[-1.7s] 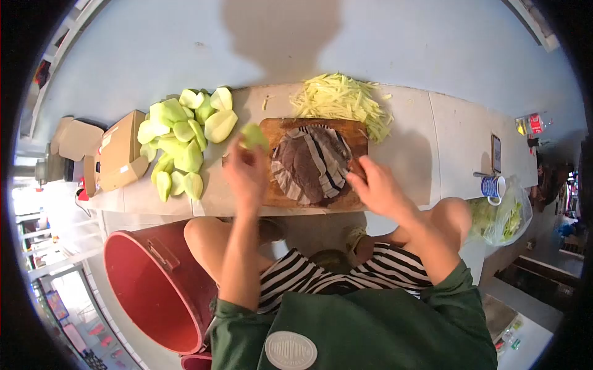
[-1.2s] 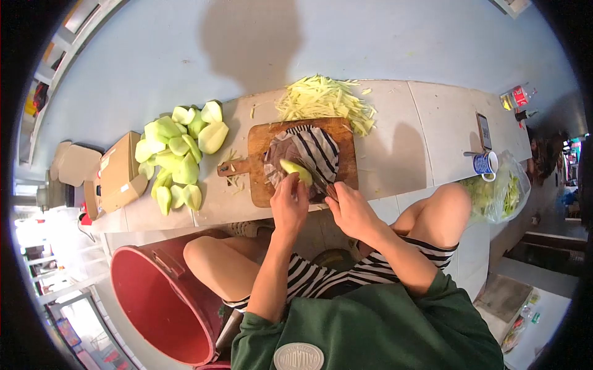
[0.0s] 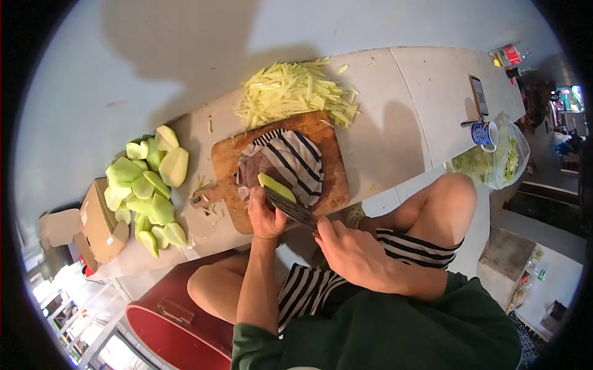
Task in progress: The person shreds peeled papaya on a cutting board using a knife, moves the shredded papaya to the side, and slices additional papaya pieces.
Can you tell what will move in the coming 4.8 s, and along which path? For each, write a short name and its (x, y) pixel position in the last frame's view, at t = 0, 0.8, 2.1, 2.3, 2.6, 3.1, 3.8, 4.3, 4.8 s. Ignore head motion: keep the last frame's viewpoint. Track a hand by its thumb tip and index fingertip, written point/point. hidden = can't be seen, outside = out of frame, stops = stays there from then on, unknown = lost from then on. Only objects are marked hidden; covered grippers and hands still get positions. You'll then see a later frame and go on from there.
kitchen knife with wooden handle: (293, 210) (286, 195) (287, 206) (285, 198) (286, 199) (287, 208) (286, 198) (318, 206) (369, 223)
peeled green papaya piece: (277, 188) (276, 192) (278, 191) (280, 189) (283, 186) (281, 189) (282, 182) (284, 184) (295, 178)
left hand: (285, 203)/(268, 184) (287, 204)/(268, 189) (286, 206)/(269, 184) (286, 204)/(269, 188) (286, 203)/(268, 188) (283, 205)/(259, 182) (277, 198)/(265, 189) (281, 194)/(271, 178) (313, 183)/(297, 158)
right hand: (322, 241)/(326, 225) (316, 223)/(315, 210) (322, 235)/(324, 223) (312, 220)/(315, 211) (310, 224)/(319, 217) (313, 233)/(319, 222) (303, 216)/(310, 207) (336, 231)/(346, 220) (377, 248)/(388, 242)

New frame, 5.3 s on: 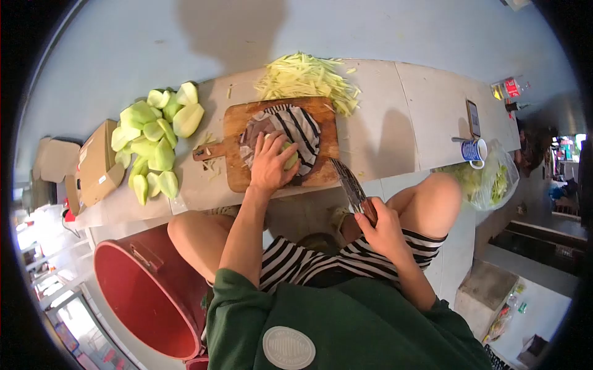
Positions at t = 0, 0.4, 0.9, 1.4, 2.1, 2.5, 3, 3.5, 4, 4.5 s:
kitchen knife with wooden handle: (352, 189) (344, 185) (306, 151) (289, 148) (280, 147) (282, 146) (276, 148) (272, 149) (272, 148) (279, 153)
peeled green papaya piece: (286, 154) (279, 153) (277, 152) (274, 150) (265, 146) (265, 147) (269, 147) (268, 148) (273, 146) (271, 143)
left hand: (297, 162)/(296, 146) (290, 166)/(292, 155) (272, 169)/(271, 152) (276, 173)/(278, 153) (276, 169)/(277, 156) (276, 170)/(277, 157) (273, 172)/(275, 158) (273, 169)/(274, 157) (276, 176)/(277, 164) (272, 169)/(273, 160)
right hand: (358, 214)/(368, 209) (349, 212)/(356, 198) (313, 169)/(320, 158) (305, 165)/(313, 158) (299, 164)/(309, 156) (300, 164)/(307, 156) (293, 165)/(303, 158) (295, 167)/(304, 160) stops

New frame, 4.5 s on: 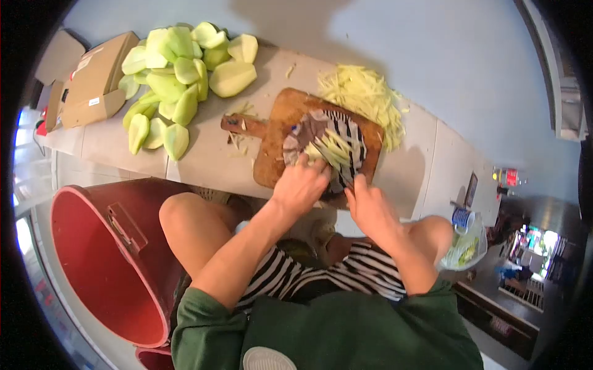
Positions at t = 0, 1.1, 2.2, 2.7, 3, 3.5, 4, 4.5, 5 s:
kitchen knife with wooden handle: (334, 166) (332, 168) (330, 173) (328, 171) (329, 177) (325, 175) (323, 179) stops
left hand: (315, 178)/(319, 169) (316, 182)/(320, 174) (314, 185)/(319, 178) (313, 188)/(319, 179) (313, 188)/(319, 179) (309, 190)/(312, 180) (304, 186)/(311, 176) (301, 186)/(305, 178) (301, 188)/(304, 181)
right hand: (348, 192)/(360, 188) (347, 193)/(358, 192) (347, 198)/(357, 195) (343, 197)/(351, 193) (344, 197)/(353, 193) (340, 200)/(349, 197) (339, 209)/(349, 205) (337, 201)/(347, 198) (333, 203)/(342, 201)

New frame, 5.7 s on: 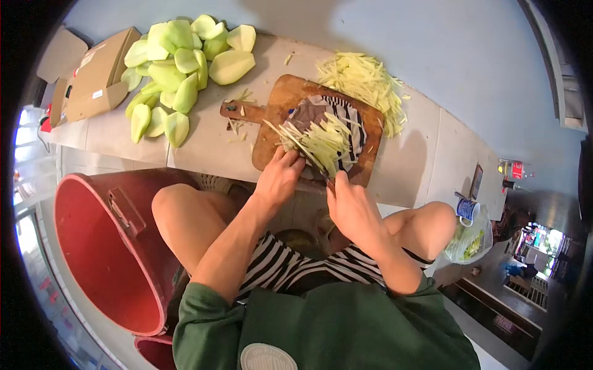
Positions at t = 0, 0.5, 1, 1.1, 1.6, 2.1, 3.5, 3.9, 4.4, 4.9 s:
kitchen knife with wooden handle: (311, 162) (309, 160) (310, 159) (308, 160) (413, 126) (379, 130) (341, 166) (360, 133) (296, 124) (378, 83)
round pad covered in striped cloth: (323, 136) (323, 136) (323, 136) (323, 136) (323, 136) (320, 138) (313, 79) (259, 101) (222, 95) (316, 112)
peeled green papaya piece: (318, 142) (319, 142) (318, 141) (318, 142) (332, 145) (332, 145) hidden hidden hidden hidden
left hand: (295, 169)/(303, 156) (293, 171)/(301, 159) (292, 171)/(298, 161) (291, 170)/(298, 161) (314, 134)/(319, 128) (284, 157)/(276, 157) (321, 56)/(332, 60) (231, 89)/(240, 87) (188, 85)/(197, 80) (290, 101)/(297, 97)
right hand: (328, 186)/(339, 183) (327, 189)/(337, 186) (326, 190)/(336, 187) (324, 191)/(334, 187) (406, 169)/(413, 175) (379, 155)/(387, 161) (358, 186)/(363, 189) (374, 141)/(380, 142) (312, 131)/(320, 129) (385, 89)/(393, 94)

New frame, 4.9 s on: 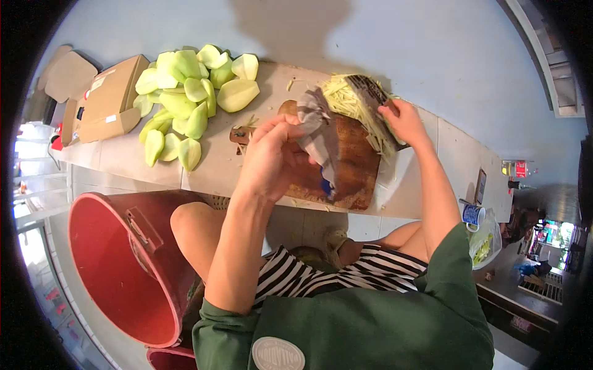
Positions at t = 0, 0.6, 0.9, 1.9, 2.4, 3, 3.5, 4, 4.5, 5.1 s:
kitchen knife with wooden handle: (373, 102) (386, 95) (378, 122) (337, 143) (338, 164) (331, 174) (331, 178) (323, 172) (329, 179) (325, 174)
round pad covered in striped cloth: (318, 134) (320, 152) stops
peeled green papaya piece: (196, 121) (196, 121) (196, 121) (290, 150) (326, 161) (313, 169) (316, 164) (316, 164) (315, 164) (321, 160)
left hand: (292, 128)/(298, 125) (250, 144)/(255, 145) (202, 124)/(205, 119) (294, 142)/(284, 145) (326, 166)/(314, 148) (313, 172)/(301, 155) (318, 177)/(296, 151) (316, 175)/(297, 152) (316, 178)/(298, 157) (321, 174)/(303, 153)
right hand: (381, 107)/(389, 111) (395, 123)/(402, 122) (390, 148)/(395, 138) (352, 169)/(356, 158) (346, 187)/(352, 182) (339, 209)/(347, 199) (342, 217)/(352, 208) (334, 203)/(346, 199) (346, 217)/(355, 210) (337, 207)/(349, 203)

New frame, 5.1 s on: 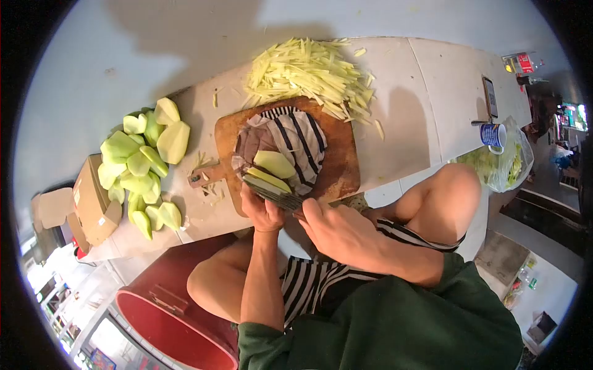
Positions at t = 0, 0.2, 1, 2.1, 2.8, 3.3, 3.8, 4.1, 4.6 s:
kitchen knife with wooden handle: (276, 195) (280, 200) (278, 203) (275, 198) (277, 199) (276, 194) (271, 188) (268, 182) (288, 175)
left hand: (271, 197)/(253, 173) (272, 199)/(253, 173) (267, 199)/(251, 174) (271, 194)/(251, 174) (270, 192)/(258, 179) (271, 190)/(258, 177) (269, 185)/(256, 174) (268, 186)/(259, 178) (274, 183)/(258, 176)
right hand: (305, 225)/(317, 215) (310, 231)/(322, 221) (307, 230)/(321, 223) (301, 222)/(312, 216) (305, 230)/(317, 222) (302, 221)/(311, 215) (290, 210)/(300, 202) (288, 206)/(298, 199) (316, 204)/(332, 196)

